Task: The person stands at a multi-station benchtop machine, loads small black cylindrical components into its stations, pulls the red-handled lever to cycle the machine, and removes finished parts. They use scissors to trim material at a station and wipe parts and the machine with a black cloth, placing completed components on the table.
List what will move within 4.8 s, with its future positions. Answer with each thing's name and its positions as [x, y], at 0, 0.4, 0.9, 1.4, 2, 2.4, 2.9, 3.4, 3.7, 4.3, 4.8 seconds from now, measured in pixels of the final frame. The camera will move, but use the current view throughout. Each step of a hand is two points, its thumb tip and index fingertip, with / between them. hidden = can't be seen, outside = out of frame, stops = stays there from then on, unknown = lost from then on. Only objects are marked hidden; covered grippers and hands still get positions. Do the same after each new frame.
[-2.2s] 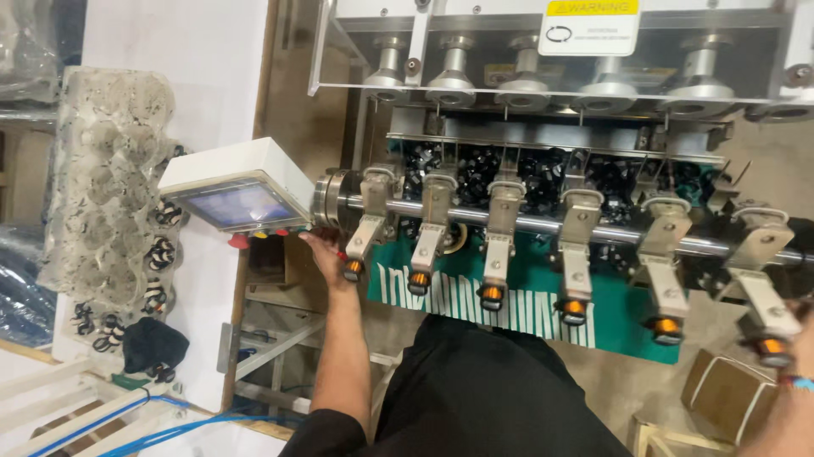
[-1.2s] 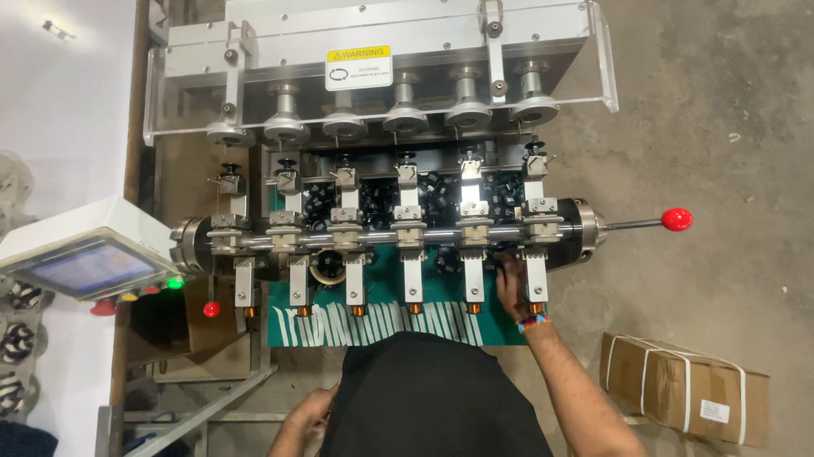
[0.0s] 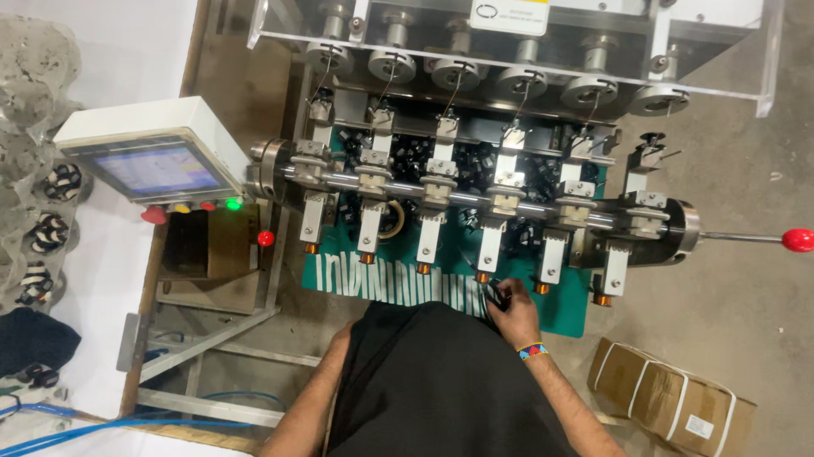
black-handled scissors: [493, 296] [436, 303] [421, 305] [425, 301] [420, 297] [424, 300] [446, 320] [671, 386] [799, 249] [701, 206] [807, 279]
left hand: [376, 324]/[375, 314] [353, 316]/[355, 312] [329, 317]/[331, 315] [325, 314]/[325, 311] [346, 296]/[346, 291] [348, 299]/[348, 293] [376, 292]/[374, 286] [413, 331]/[410, 323] [608, 220]/[589, 221] [637, 153]/[624, 151] [662, 190]/[652, 186]
right hand: [488, 299]/[502, 282] [444, 321]/[450, 297] [423, 317]/[431, 300] [423, 314]/[431, 298] [418, 310]/[429, 298] [422, 315]/[433, 302] [442, 330]/[455, 316] [681, 405]/[664, 369] [790, 285]/[786, 227] [714, 222]/[712, 186] outside/[807, 261]

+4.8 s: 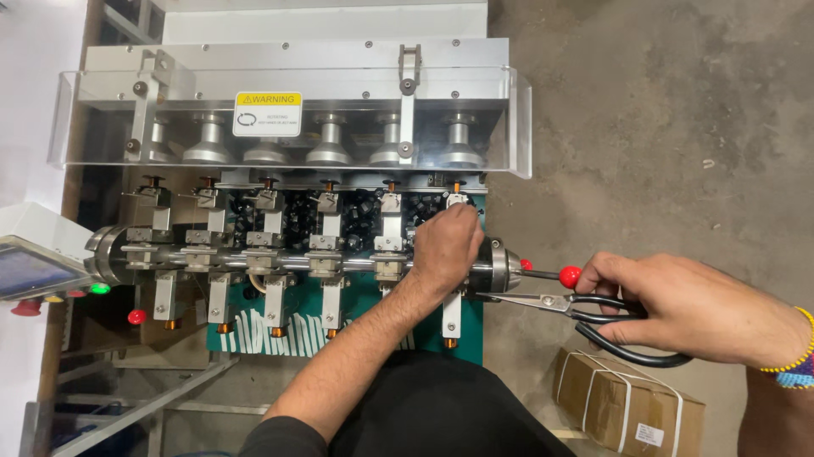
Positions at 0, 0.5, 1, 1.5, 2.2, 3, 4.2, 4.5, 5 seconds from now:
black-handled scissors: [585, 308] [436, 252] [486, 310] [403, 262] [356, 251] [364, 267] [271, 245] [243, 251] [269, 299]
left hand: [481, 227]/[472, 224] [387, 216]/[375, 220] [410, 219]/[404, 220] [331, 204]/[323, 205] [323, 210]/[317, 213] [286, 194]/[288, 198] [207, 200]/[206, 206] [207, 200]/[203, 202] [248, 211]/[246, 212]
right hand: [601, 329]/[589, 289] [445, 274]/[447, 229] [493, 332]/[484, 290] [420, 287]/[420, 237] [367, 263]/[367, 230] [365, 291]/[376, 246] [272, 279]/[288, 231] [252, 270]/[260, 234] [269, 319]/[276, 277]

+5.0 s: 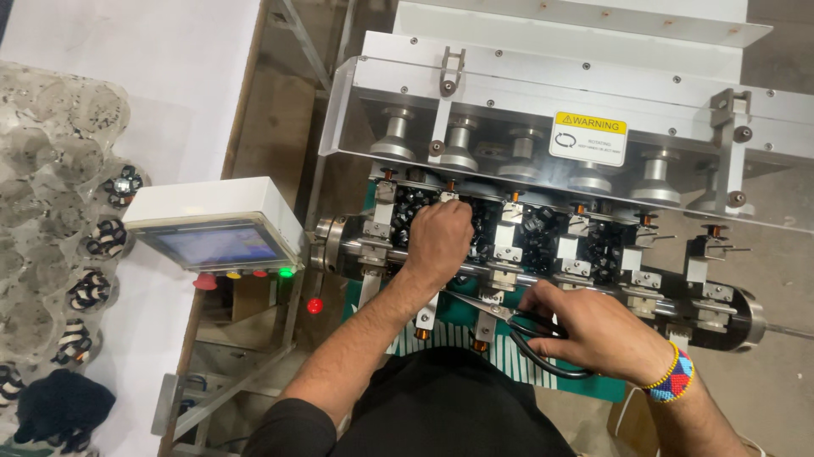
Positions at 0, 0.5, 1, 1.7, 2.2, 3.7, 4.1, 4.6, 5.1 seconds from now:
black-handled scissors: [519, 322] [420, 246] [469, 336] hidden hidden hidden hidden hidden hidden
copper-wound black bobbin: [661, 383] [661, 383] [661, 383] [661, 383] [661, 383] [662, 383] [640, 435] outside [510, 409]
left hand: [467, 222]/[465, 222] [382, 203]/[369, 206] [382, 200]/[379, 200] [401, 199]/[396, 201] [520, 221]/[494, 211] [574, 358]/[562, 366] [593, 426]/[597, 401] [528, 436]/[545, 406] [487, 378]/[496, 371]
right hand: [525, 346]/[522, 300] [430, 268]/[439, 226] [480, 353]/[476, 322] [559, 317]/[574, 302] [554, 346]/[557, 332] [630, 358]/[603, 347] [612, 392]/[601, 417] [550, 393]/[545, 432] [510, 441]/[499, 444]

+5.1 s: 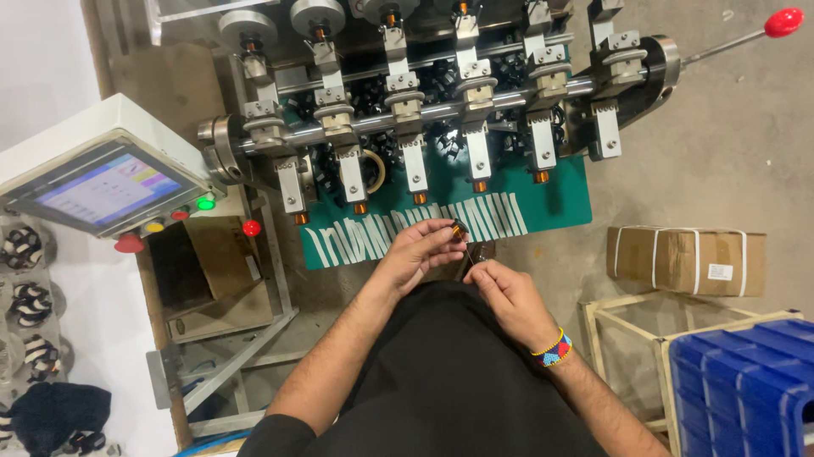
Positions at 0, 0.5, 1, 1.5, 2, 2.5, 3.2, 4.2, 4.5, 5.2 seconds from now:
copper-wound black bobbin: [457, 231] [493, 244] [541, 220] [591, 235] [607, 231] [567, 224] [470, 236] [454, 250] [467, 248] [538, 245]
white tape strip: [518, 213] [518, 213] [518, 213] [518, 213] [518, 213] [518, 213] [496, 240] [456, 250] [468, 247] [535, 244]
left hand: [444, 230]/[453, 224] [482, 253]/[478, 238] [509, 229]/[514, 220] [545, 248]/[550, 230] [563, 243]/[564, 227] [539, 243]/[519, 217] [470, 248]/[447, 220] [437, 248]/[450, 241] [464, 257]/[468, 238] [531, 258]/[529, 230]
right hand: [479, 272]/[471, 281] [507, 241]/[508, 243] [528, 275]/[528, 276] [563, 292]/[559, 281] [574, 290]/[568, 281] [540, 221]/[539, 201] [504, 236]/[504, 231] [468, 246]/[465, 240] [490, 228]/[484, 213] [541, 234]/[543, 231]

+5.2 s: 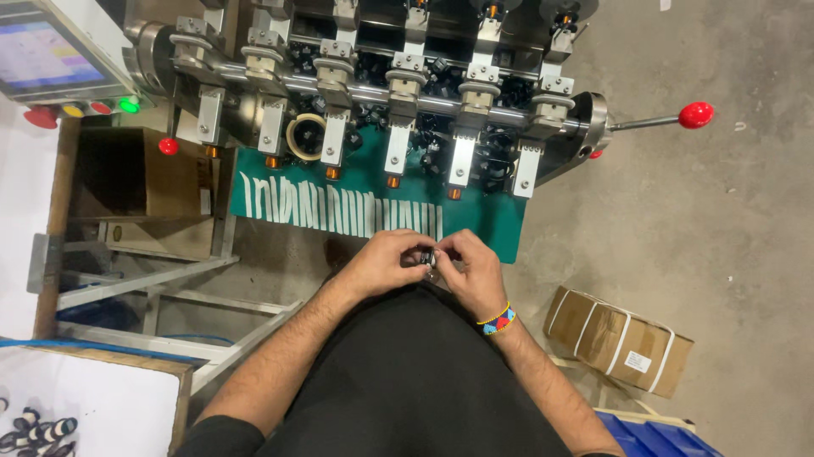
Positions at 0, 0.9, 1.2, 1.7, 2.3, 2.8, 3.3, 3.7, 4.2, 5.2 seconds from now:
copper-wound black bobbin: [429, 259] [474, 217] [473, 215] stops
copper-wound black bobbin: [454, 193] [454, 193] [454, 193] [413, 246] [379, 210] [416, 223] [379, 232] [370, 224] [356, 216] [381, 244]
white tape strip: [440, 221] [440, 221] [440, 221] [440, 221] [440, 221] [440, 221] [421, 222] [403, 223] [377, 225] [383, 246]
left hand: [424, 271]/[434, 245] [462, 160]/[459, 157] [421, 204]/[423, 204] [396, 253]/[413, 232] [382, 224]/[396, 203] [412, 233]/[419, 211] [384, 235]/[381, 215] [385, 229]/[377, 207] [366, 234]/[371, 191] [375, 242]/[389, 237]
right hand: [438, 251]/[442, 249] [469, 223]/[475, 213] [470, 218]/[467, 205] [431, 227]/[427, 257] [399, 249]/[390, 255] [408, 249]/[406, 254] [440, 210]/[445, 199] [423, 227]/[427, 223] [381, 229]/[383, 213] [399, 236]/[402, 225]

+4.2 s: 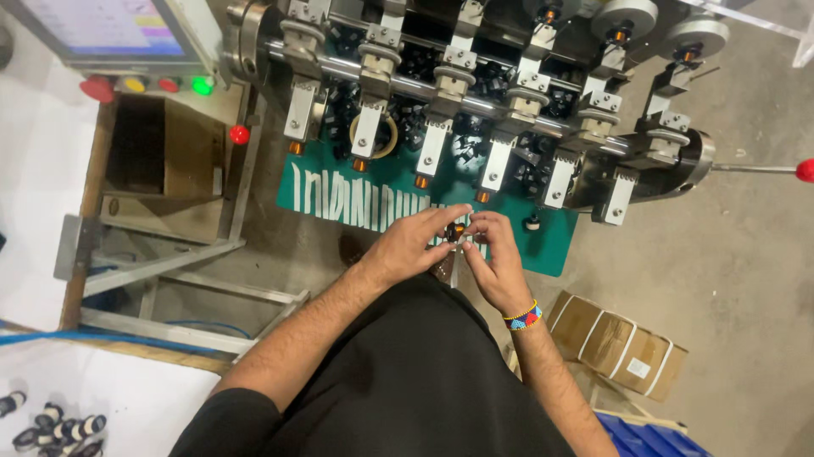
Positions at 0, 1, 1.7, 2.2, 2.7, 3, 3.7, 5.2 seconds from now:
copper-wound black bobbin: [455, 231] [490, 266] [523, 279] [528, 257] [522, 234] [516, 213] stops
copper-wound black bobbin: [483, 197] [483, 197] [483, 197] [483, 197] [483, 197] [479, 203] [459, 231] [458, 240]
white tape strip: [463, 239] [466, 261] [496, 271] hidden hidden hidden hidden hidden
white tape strip: [487, 232] [487, 232] [487, 232] [487, 232] [487, 232] [487, 232] [487, 232] [448, 265]
left hand: [453, 248]/[468, 205] [460, 256]/[469, 251] [493, 279]/[492, 251] [490, 178]/[468, 167] [437, 189]/[434, 193] [446, 230]/[445, 217] [448, 242]/[462, 222] [450, 253]/[461, 214]
right hand: [465, 243]/[469, 227] [484, 251]/[486, 240] [506, 264]/[505, 256] [508, 253]/[509, 240] [492, 220]/[486, 206] [485, 191]/[465, 204] [466, 260]/[452, 266] [458, 251]/[461, 239]

